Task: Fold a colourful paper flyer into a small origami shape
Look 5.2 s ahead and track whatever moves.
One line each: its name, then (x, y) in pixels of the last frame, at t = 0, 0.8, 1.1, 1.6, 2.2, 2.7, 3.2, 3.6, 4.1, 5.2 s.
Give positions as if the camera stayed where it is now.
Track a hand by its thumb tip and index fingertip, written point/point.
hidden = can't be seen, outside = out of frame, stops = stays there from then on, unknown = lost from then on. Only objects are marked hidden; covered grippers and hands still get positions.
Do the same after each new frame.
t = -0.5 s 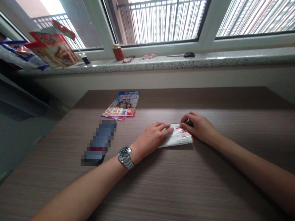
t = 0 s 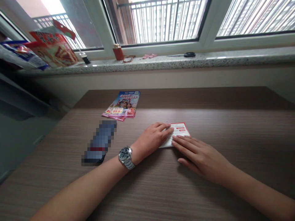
left hand: (168, 136)/(174, 131) (167, 136)/(175, 130) (167, 136)/(175, 130) (168, 137)/(175, 131) (167, 136)/(175, 130) (176, 144)/(176, 130) (166, 147)/(169, 128) (158, 148)/(165, 132) (160, 148)/(171, 143) (160, 148)/(174, 140)
right hand: (180, 159)/(172, 144) (185, 170)/(175, 145) (192, 169)/(181, 146) (183, 142)/(175, 132) (178, 142)/(173, 125) (178, 142)/(173, 125) (178, 142)/(174, 125) (178, 142)/(174, 125) (181, 139)/(177, 122) (183, 157)/(173, 141)

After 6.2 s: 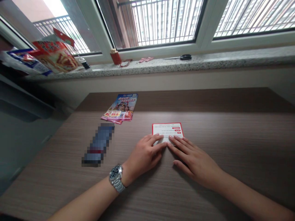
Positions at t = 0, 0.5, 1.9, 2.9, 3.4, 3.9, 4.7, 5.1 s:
folded white flyer with red border: (168, 134) (167, 134) (166, 135) (166, 134) (166, 135) (164, 136) (165, 144) (163, 141)
left hand: (159, 151)/(168, 143) (159, 153)/(168, 144) (161, 156)/(167, 146) (161, 159)/(167, 146) (153, 154)/(157, 151) (159, 169)/(167, 156) (161, 157)/(166, 144) (160, 154)/(164, 143)
right hand: (174, 162)/(167, 144) (175, 162)/(167, 144) (180, 155)/(173, 144) (178, 158)/(170, 145) (179, 157)/(170, 145) (179, 153)/(173, 140) (180, 151)/(172, 142) (178, 142)/(175, 141)

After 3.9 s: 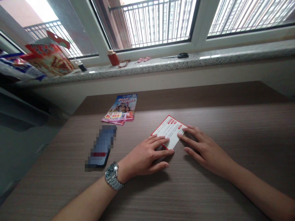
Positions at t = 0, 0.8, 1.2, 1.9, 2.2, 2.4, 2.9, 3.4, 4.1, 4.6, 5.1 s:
folded white flyer with red border: (169, 133) (170, 140) (168, 138) stops
left hand: (168, 166)/(174, 152) (169, 153)/(172, 141) (167, 151)/(170, 139) (167, 151)/(168, 135) stops
right hand: (186, 148)/(178, 136) (186, 146)/(178, 138) (184, 138)/(181, 137) (180, 135)/(181, 136) (182, 142)/(183, 142) (184, 147)/(184, 148) (185, 150)/(186, 152) (182, 140)/(182, 141) (177, 125)/(178, 126) (177, 122)/(178, 124) (180, 128)/(180, 130)

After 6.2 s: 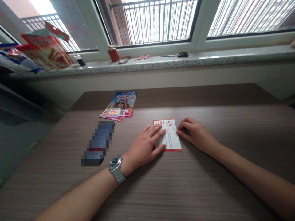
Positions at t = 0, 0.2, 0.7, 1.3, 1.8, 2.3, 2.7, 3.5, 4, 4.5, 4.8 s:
right hand: (178, 131)/(179, 132) (179, 135)/(179, 135) (181, 144)/(182, 145) (182, 142)/(181, 144) (176, 128)/(176, 129) (173, 120)/(175, 121) (175, 123)/(176, 124) (180, 140)/(181, 141) (182, 151)/(183, 152) (181, 142)/(181, 143) (182, 147)/(183, 149)

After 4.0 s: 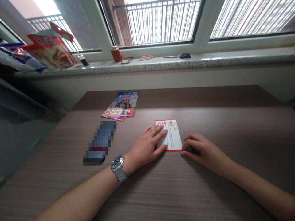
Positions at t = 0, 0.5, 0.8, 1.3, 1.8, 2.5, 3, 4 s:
right hand: (184, 152)/(184, 153) (182, 143)/(183, 144) (184, 148)/(185, 150) (180, 135)/(181, 136) (176, 120)/(178, 122) (179, 128)/(181, 129) (184, 145)/(184, 147) (179, 140)/(174, 133)

